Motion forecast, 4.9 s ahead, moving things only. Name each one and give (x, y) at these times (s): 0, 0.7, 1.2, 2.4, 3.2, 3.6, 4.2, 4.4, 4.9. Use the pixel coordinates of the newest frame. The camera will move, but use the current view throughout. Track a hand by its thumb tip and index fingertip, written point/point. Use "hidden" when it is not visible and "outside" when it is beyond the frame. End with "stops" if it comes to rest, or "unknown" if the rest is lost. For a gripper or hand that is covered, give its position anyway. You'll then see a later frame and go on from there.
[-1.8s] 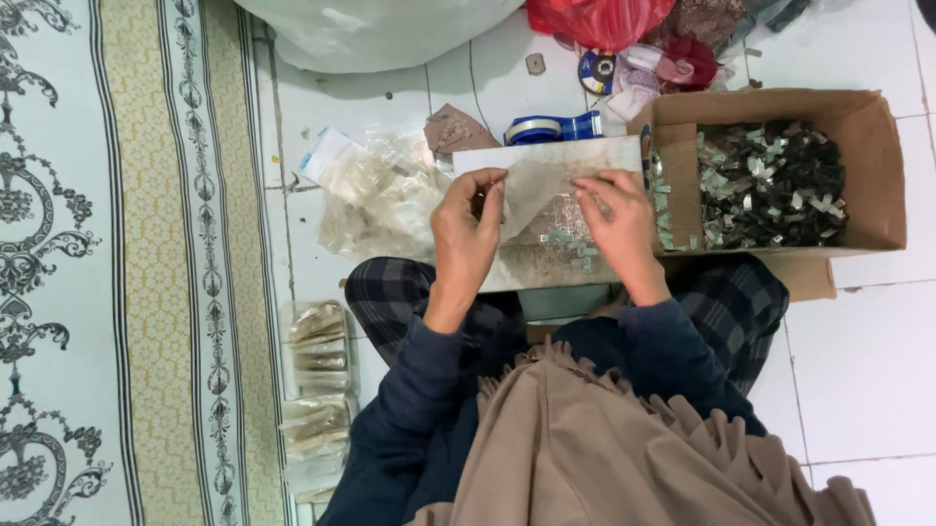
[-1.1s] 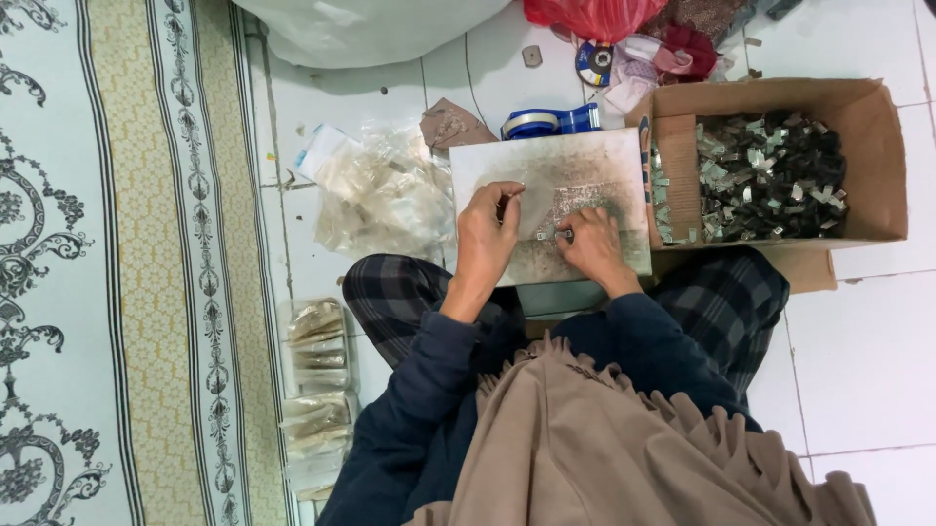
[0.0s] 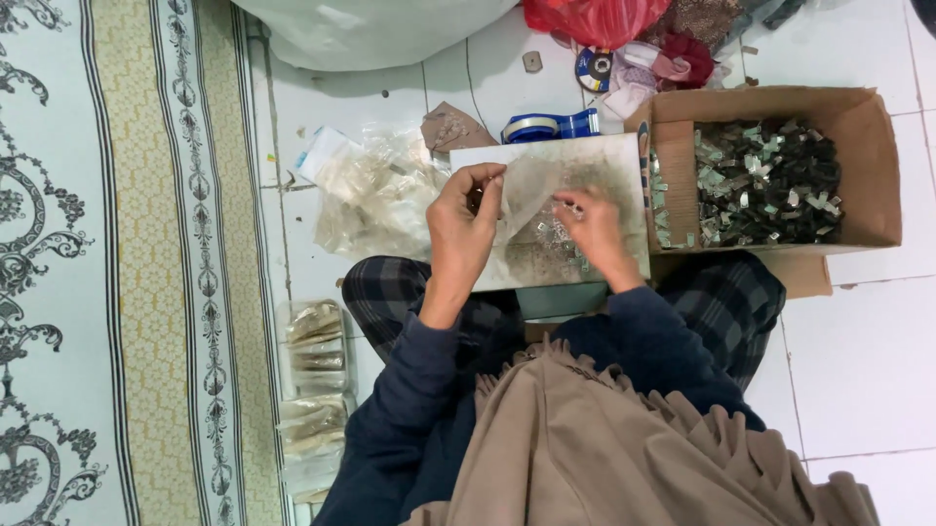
small clear plastic bag: (526, 194) (534, 201) (545, 208) (564, 193) (565, 191) (557, 196) (561, 191) (554, 191) (556, 204)
small metal strip: hidden (546, 234) (566, 189) hidden hidden hidden hidden hidden hidden
left hand: (491, 181)/(500, 169) (505, 196)/(514, 184) (521, 198)/(530, 189) (531, 183)/(541, 170) (532, 178)/(541, 166) (527, 185)/(536, 174) (530, 187)/(537, 176) (520, 179)/(527, 164) (534, 195)/(542, 184)
right hand: (555, 211)/(557, 196) (547, 234)/(551, 230) (569, 196)/(577, 187) (600, 223)/(603, 219) (569, 245)/(579, 215) (582, 228)/(583, 225) (596, 181)/(591, 166) (574, 215)/(587, 189) (574, 234)/(575, 225)

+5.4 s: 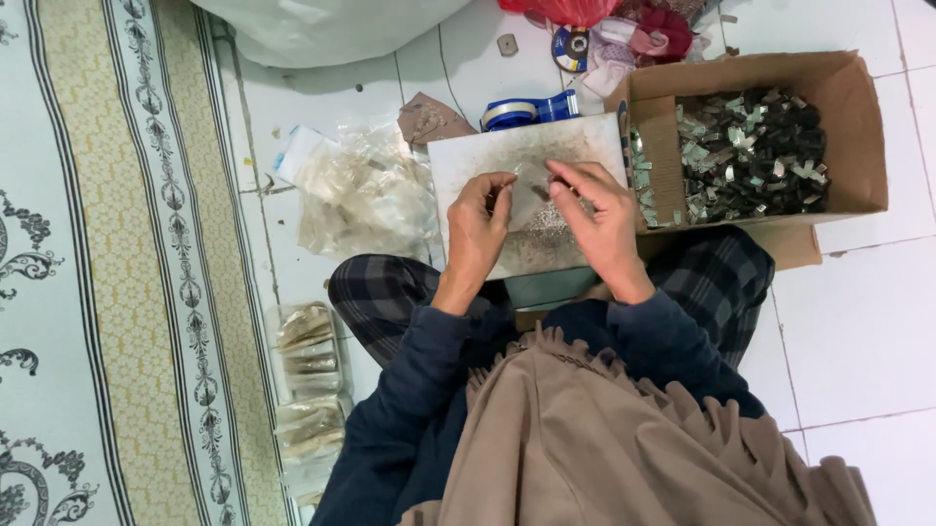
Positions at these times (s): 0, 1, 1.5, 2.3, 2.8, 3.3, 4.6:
small clear plastic bag: (529, 194) (510, 187) (514, 179) (511, 183) (502, 164) (503, 210) (515, 227)
left hand: (506, 189)/(512, 178) (486, 171)/(492, 162) (493, 164)/(499, 155) (413, 202)/(417, 188) (409, 237)/(412, 224) (416, 230)/(421, 218) (498, 244)/(491, 223)
right hand: (550, 185)/(544, 162) (579, 216)/(583, 208) (563, 182)/(540, 132) (505, 175)/(512, 164) (506, 144)/(509, 134) (501, 244)/(498, 241) (527, 226)/(529, 218)

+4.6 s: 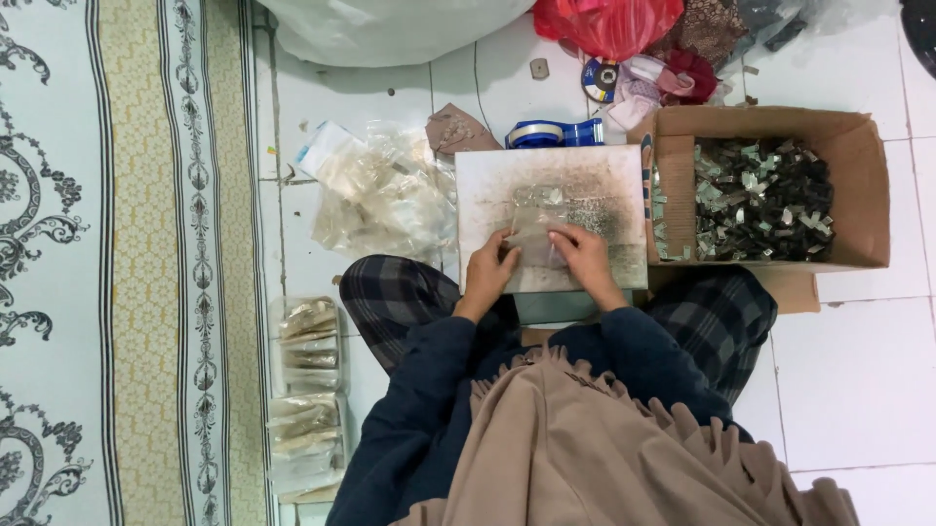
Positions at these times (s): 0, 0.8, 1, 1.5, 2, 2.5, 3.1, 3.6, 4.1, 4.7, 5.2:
small clear plastic bag: (537, 237) (530, 230) (535, 237) (535, 229) (541, 228) (540, 228) (535, 221) (534, 217) (540, 212) stops
left hand: (518, 251)/(513, 230) (535, 253)/(527, 251) (533, 261)/(529, 250) (516, 225)/(512, 225) (525, 227)/(526, 223) (522, 239)/(526, 227) (512, 221)/(523, 214) (523, 223)/(512, 221) (515, 217)/(529, 211) stops
right hand: (548, 237)/(550, 230) (534, 265)/(535, 235) (545, 260)/(539, 238) (552, 226)/(554, 219) (550, 222)/(552, 216) (548, 238)/(551, 228) (550, 221)/(549, 216) (547, 218)/(551, 215) (554, 210)/(563, 204) (592, 126)/(588, 127) (591, 134)/(595, 137)

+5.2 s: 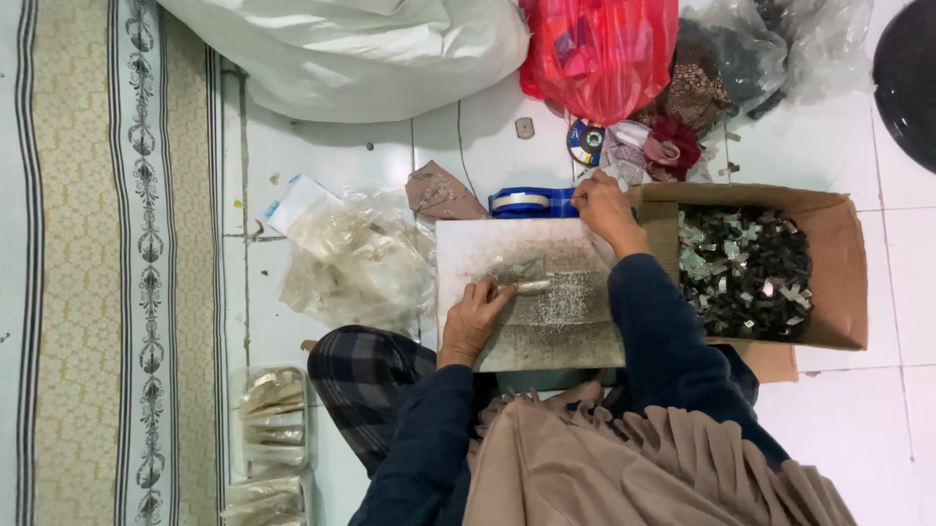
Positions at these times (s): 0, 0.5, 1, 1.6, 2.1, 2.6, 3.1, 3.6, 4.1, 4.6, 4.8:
small clear plastic bag: (526, 286) (527, 286) (527, 284) (524, 285) (524, 289) (519, 296) (514, 296) (470, 320) (271, 432) (271, 407) (278, 405)
piece of clear tape: hidden (583, 196) (593, 192) (600, 206) (545, 283) hidden hidden hidden hidden hidden hidden
left hand: (496, 289)/(514, 286) (496, 290)/(514, 286) (496, 287)/(513, 285) (496, 288)/(513, 284) (497, 290)/(512, 286) (502, 294)/(512, 292) (501, 296)/(508, 294) (464, 299)/(470, 290) (282, 401)/(285, 389) (277, 394)/(277, 380) (278, 391)/(274, 377)
right hand: (576, 201)/(580, 204) (595, 197)/(588, 195) (595, 200)/(599, 189) (599, 207)/(610, 189) (536, 288)/(555, 266) (533, 287)/(557, 252) (527, 280)/(560, 247) (500, 307)/(494, 293) (311, 397)/(304, 391) (317, 388)/(293, 390) (320, 393)/(296, 398)

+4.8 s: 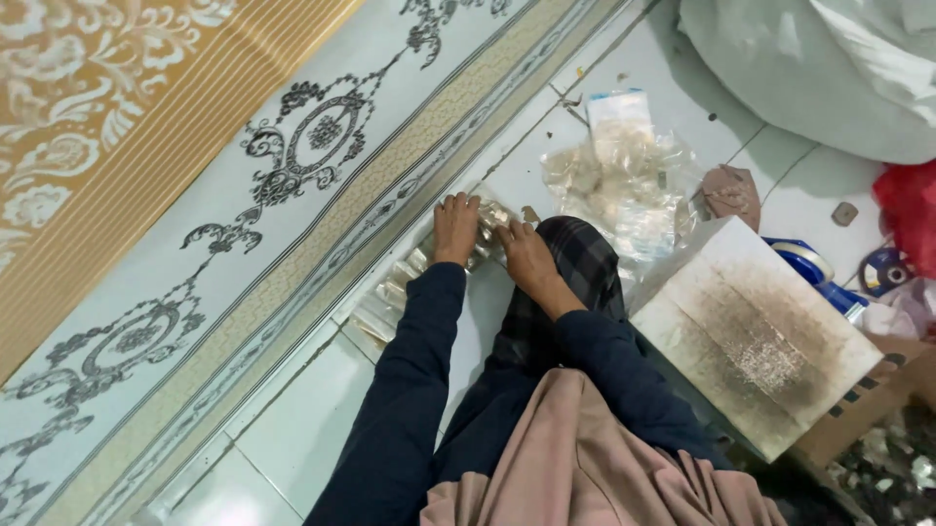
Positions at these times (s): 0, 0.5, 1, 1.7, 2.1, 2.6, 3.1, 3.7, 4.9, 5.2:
dusty pink cloth: (731, 194) (731, 194) (719, 199) (758, 215) (685, 317) (726, 303) (731, 274) (720, 315) (705, 267) (740, 259)
left hand: (469, 213)/(475, 202) (635, 237)/(656, 223) (696, 312)/(707, 310) (677, 303)/(688, 303) (663, 284)/(683, 297) (738, 305)/(729, 286) (766, 326)/(763, 273) (695, 281)/(692, 279) (715, 263)/(694, 258) (755, 291)/(729, 261)
right hand: (510, 242)/(497, 228) (668, 235)/(668, 225) (724, 213)/(720, 227) (795, 199)/(767, 208) (753, 356)/(756, 336) (771, 358)/(719, 315) (789, 361)/(715, 312) (811, 355)/(811, 327) (757, 324)/(734, 301) (810, 287)/(766, 259)

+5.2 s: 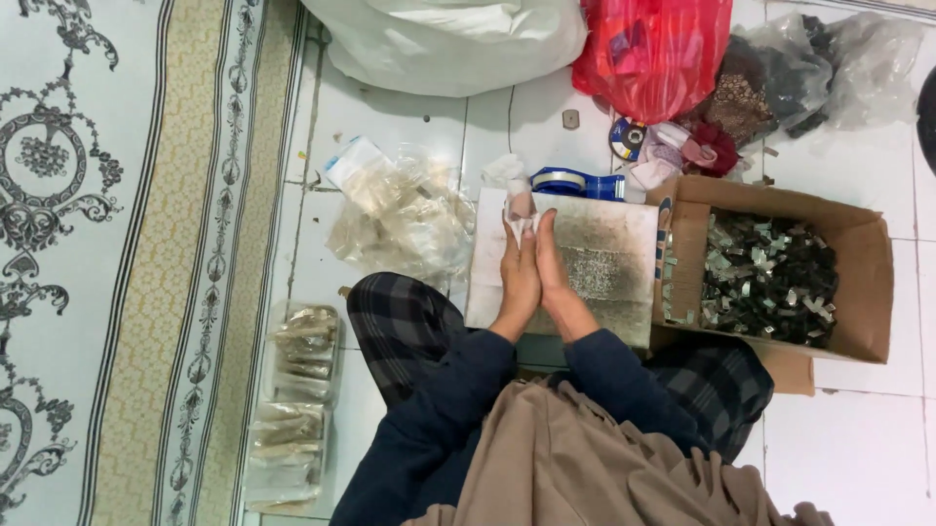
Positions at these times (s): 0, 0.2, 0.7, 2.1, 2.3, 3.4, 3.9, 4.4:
dusty pink cloth: (519, 209) (505, 210) (483, 166) (471, 164) stops
handful of small metal strips: hidden hidden hidden hidden hidden (662, 289) (667, 296) (634, 302)
left hand: (532, 231)/(511, 218) (511, 209)/(493, 197) (489, 164)/(477, 156) (616, 283)/(619, 279) (613, 283)/(617, 288) (657, 281)/(655, 277) (660, 291)/(673, 277) (621, 300)/(632, 286)
right hand: (543, 210)/(523, 202) (537, 215)/(510, 207) (554, 238)/(520, 220) (648, 294)/(645, 288) (646, 286)/(633, 292) (673, 296)/(678, 288) (672, 293)/(676, 285) (641, 304)/(642, 294)

